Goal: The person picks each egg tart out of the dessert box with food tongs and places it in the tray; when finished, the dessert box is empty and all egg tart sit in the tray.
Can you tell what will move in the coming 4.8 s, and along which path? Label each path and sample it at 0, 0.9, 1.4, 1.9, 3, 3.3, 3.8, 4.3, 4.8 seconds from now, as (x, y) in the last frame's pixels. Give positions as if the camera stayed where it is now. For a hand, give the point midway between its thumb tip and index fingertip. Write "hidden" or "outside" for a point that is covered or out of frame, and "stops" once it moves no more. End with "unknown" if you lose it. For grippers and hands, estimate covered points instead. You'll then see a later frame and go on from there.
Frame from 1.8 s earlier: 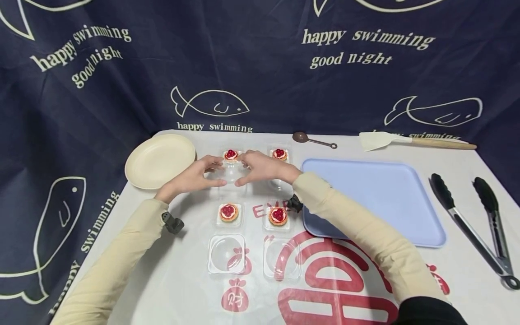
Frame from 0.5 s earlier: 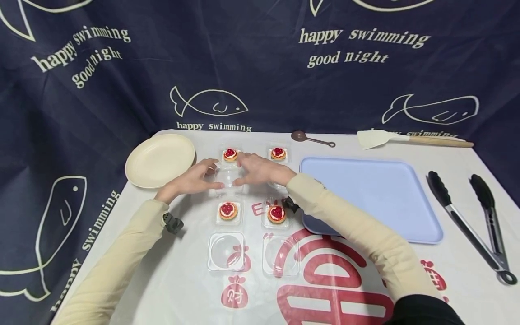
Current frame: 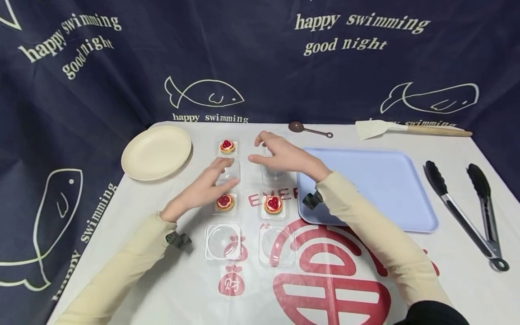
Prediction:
black-tipped metal tongs: (470, 216) (470, 216) (469, 212) (470, 206) (330, 198) (324, 196) (314, 194) (310, 194) (309, 196)
left hand: (241, 170) (272, 202) stops
right hand: (258, 153) (382, 159) (474, 197) (479, 216) (338, 200) (329, 198) (320, 196) stops

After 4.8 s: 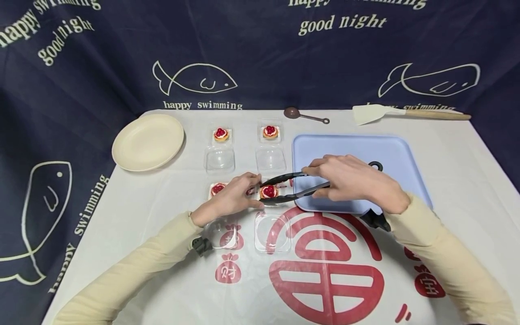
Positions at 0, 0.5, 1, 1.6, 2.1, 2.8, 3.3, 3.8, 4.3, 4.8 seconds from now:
black-tipped metal tongs: (306, 184) (329, 176) (369, 155) (361, 159) (362, 160) (356, 159) (349, 165) (334, 171) (308, 178) (270, 177)
egg tart with red berries: (269, 192) (284, 180) (326, 152) (320, 156) stops
left hand: (267, 190) (267, 191) (268, 191) (268, 192) (267, 192) (264, 187) (237, 178) (213, 187) stops
right hand: (314, 186) (336, 177) (376, 157) (369, 161) (371, 162) (369, 162) (361, 166) (344, 172) (314, 179) (278, 179)

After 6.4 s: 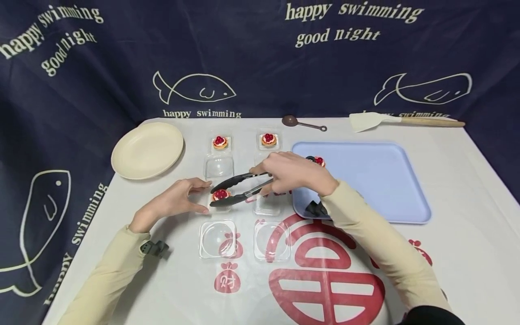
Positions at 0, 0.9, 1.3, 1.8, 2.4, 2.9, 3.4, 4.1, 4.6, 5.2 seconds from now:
black-tipped metal tongs: (253, 182) (347, 173) (386, 174) (386, 175) (387, 173) (391, 176) (376, 184) (345, 162) (311, 133) (297, 130)
egg tart with red berries: (220, 195) (306, 168) (348, 163) (348, 166) stops
left hand: (213, 199) (214, 199) (214, 199) (214, 200) (214, 200) (220, 174) (255, 134) (265, 137) stops
right hand: (259, 186) (357, 176) (399, 177) (399, 179) (400, 176) (406, 181) (389, 188) (357, 164) (319, 133) (306, 129)

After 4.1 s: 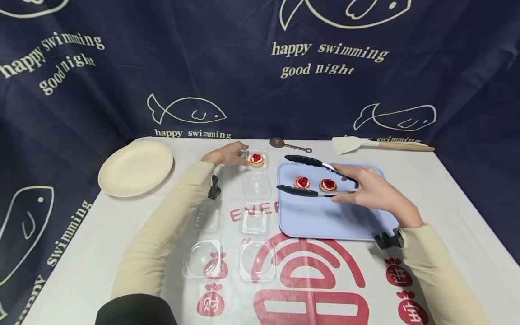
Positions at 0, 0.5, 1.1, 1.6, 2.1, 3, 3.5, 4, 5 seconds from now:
black-tipped metal tongs: (327, 180) (295, 152) (283, 149) (278, 150) (292, 149) (342, 200) (342, 208) (341, 210) (344, 217)
egg tart with red berries: (256, 160) (256, 160) (256, 160) (255, 157) (262, 146) (305, 198) (306, 205) stops
right hand: (337, 181) (302, 152) (291, 148) (287, 151) (299, 149) (352, 203) (353, 211) (352, 213) (355, 219)

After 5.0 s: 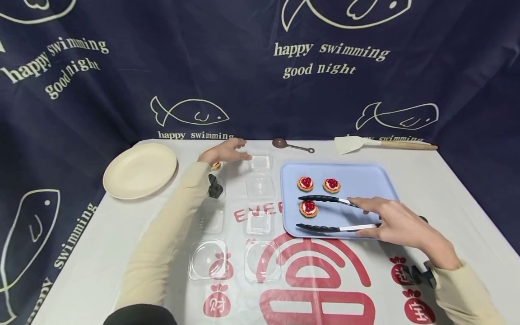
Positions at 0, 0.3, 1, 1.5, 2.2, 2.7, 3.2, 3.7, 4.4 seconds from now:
black-tipped metal tongs: (348, 216) (343, 217) (334, 213) (291, 181) (246, 151) (238, 149) (231, 150) (232, 153) (252, 150)
egg tart with red berries: (215, 165) (215, 165) (215, 165) (215, 165) (215, 165) (215, 165) (211, 160) (211, 158) (221, 151)
left hand: (252, 150) (231, 147) (207, 158) stops
right hand: (358, 218) (354, 220) (341, 214) (299, 183) (251, 152) (244, 150) (238, 151) (238, 153) (258, 152)

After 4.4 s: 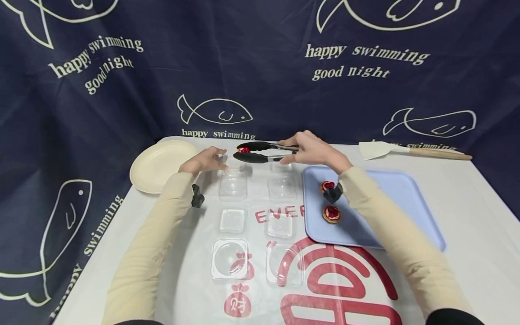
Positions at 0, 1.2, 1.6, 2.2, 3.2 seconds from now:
black-tipped metal tongs: (278, 152) (402, 221) (402, 222) (414, 226) (481, 217)
egg tart with red berries: (245, 151) (360, 207) (361, 211) stops
right hand: (283, 154) (415, 227) (417, 228) (432, 231) (491, 227)

